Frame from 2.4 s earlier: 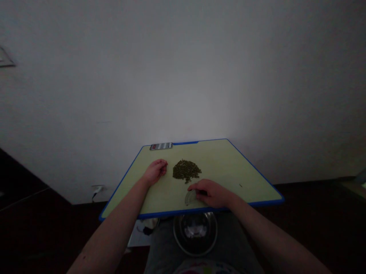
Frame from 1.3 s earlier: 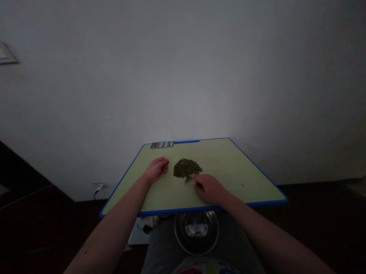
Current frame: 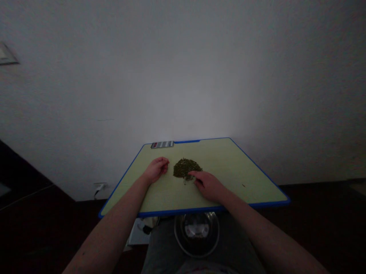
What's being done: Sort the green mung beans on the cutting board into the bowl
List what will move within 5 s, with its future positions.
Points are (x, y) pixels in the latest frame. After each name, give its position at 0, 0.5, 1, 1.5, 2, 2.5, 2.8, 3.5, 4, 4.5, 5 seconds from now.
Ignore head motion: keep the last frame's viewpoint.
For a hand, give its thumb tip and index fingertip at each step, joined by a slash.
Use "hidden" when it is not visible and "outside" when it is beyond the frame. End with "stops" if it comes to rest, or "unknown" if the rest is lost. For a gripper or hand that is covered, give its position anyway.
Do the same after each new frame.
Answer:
small dark-handled scraper blade: (190, 178) (189, 190) (193, 196) (193, 194) (200, 176) (203, 174) (200, 175) (202, 174) (200, 175) (199, 176) (194, 183)
right hand: (197, 182)/(189, 173) (195, 191)/(185, 186) (200, 199)/(190, 192) (201, 197)/(191, 190) (204, 180)/(199, 171) (206, 179)/(201, 169) (204, 179)/(199, 169) (206, 178)/(200, 169) (204, 179)/(198, 170) (205, 180)/(198, 172) (203, 186)/(193, 178)

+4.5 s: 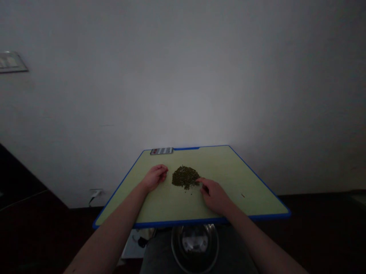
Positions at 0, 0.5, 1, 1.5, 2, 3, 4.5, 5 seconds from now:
small dark-handled scraper blade: (198, 185) (193, 192) (192, 199) (193, 204) (193, 206) (193, 205) (189, 188) (192, 191)
right hand: (204, 190)/(197, 180) (202, 196)/(191, 188) (201, 203)/(191, 196) (202, 208)/(191, 201) (202, 209)/(191, 202) (202, 210)/(191, 203) (195, 190)/(186, 182) (200, 194)/(191, 187)

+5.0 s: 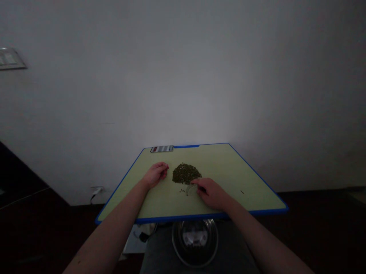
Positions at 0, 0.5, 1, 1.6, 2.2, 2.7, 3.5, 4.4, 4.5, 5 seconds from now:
small dark-handled scraper blade: (192, 187) (192, 198) (194, 203) (202, 183) (196, 184) (191, 189) (191, 200) (195, 202) (194, 196) (187, 186)
right hand: (200, 191)/(191, 183) (200, 200)/(190, 194) (203, 205)/(191, 200) (208, 189)/(200, 181) (203, 188)/(195, 179) (197, 192)/(189, 184) (199, 202)/(189, 195) (203, 206)/(193, 198) (203, 200)/(193, 192) (194, 189)/(186, 182)

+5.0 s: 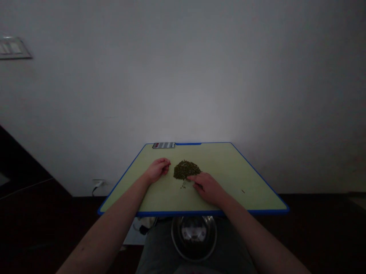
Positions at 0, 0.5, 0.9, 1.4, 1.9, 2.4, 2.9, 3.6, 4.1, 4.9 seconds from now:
small dark-handled scraper blade: (189, 183) (190, 187) (190, 190) (189, 194) (191, 199) (190, 200) (192, 201) (186, 191) (188, 197) (191, 201)
right hand: (195, 186)/(188, 178) (197, 189)/(189, 183) (198, 192)/(189, 185) (196, 195)/(188, 190) (199, 200)/(190, 196) (196, 202)/(188, 196) (200, 204)/(191, 197) (190, 194)/(190, 193) (192, 199)/(192, 199) (196, 202)/(196, 201)

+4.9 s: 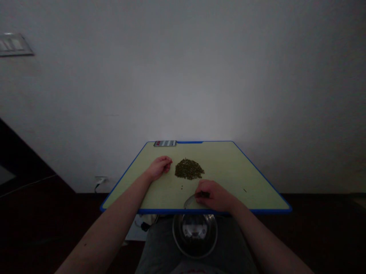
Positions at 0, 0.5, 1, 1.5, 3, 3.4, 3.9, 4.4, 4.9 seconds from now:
small dark-handled scraper blade: (192, 199) (193, 199) (192, 195) (189, 183) (193, 198) (192, 197) (195, 199) (191, 183) (188, 186)
right hand: (197, 200)/(197, 199) (198, 201)/(199, 200) (198, 197)/(198, 196) (197, 184)/(191, 181) (200, 197)/(196, 198) (201, 196)/(195, 196) (203, 199)/(198, 199) (201, 187)/(195, 184) (194, 186)/(190, 186)

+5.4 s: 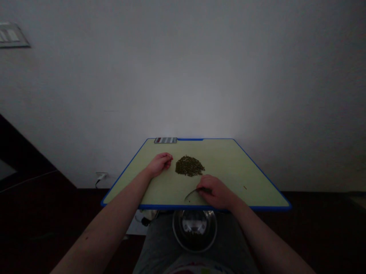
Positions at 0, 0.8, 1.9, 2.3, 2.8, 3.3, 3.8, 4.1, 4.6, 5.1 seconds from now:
small dark-handled scraper blade: (193, 192) (198, 196) (212, 168) (202, 162) (195, 170) (200, 169) (202, 166) (198, 168) (196, 172) (204, 176)
right hand: (202, 193)/(197, 193) (208, 198)/(202, 198) (218, 173)/(215, 170) (207, 167)/(203, 164) (200, 175)/(196, 174) (207, 175)/(203, 174) (207, 168)/(203, 167) (203, 170)/(197, 168) (203, 174)/(197, 173) (211, 181)/(207, 180)

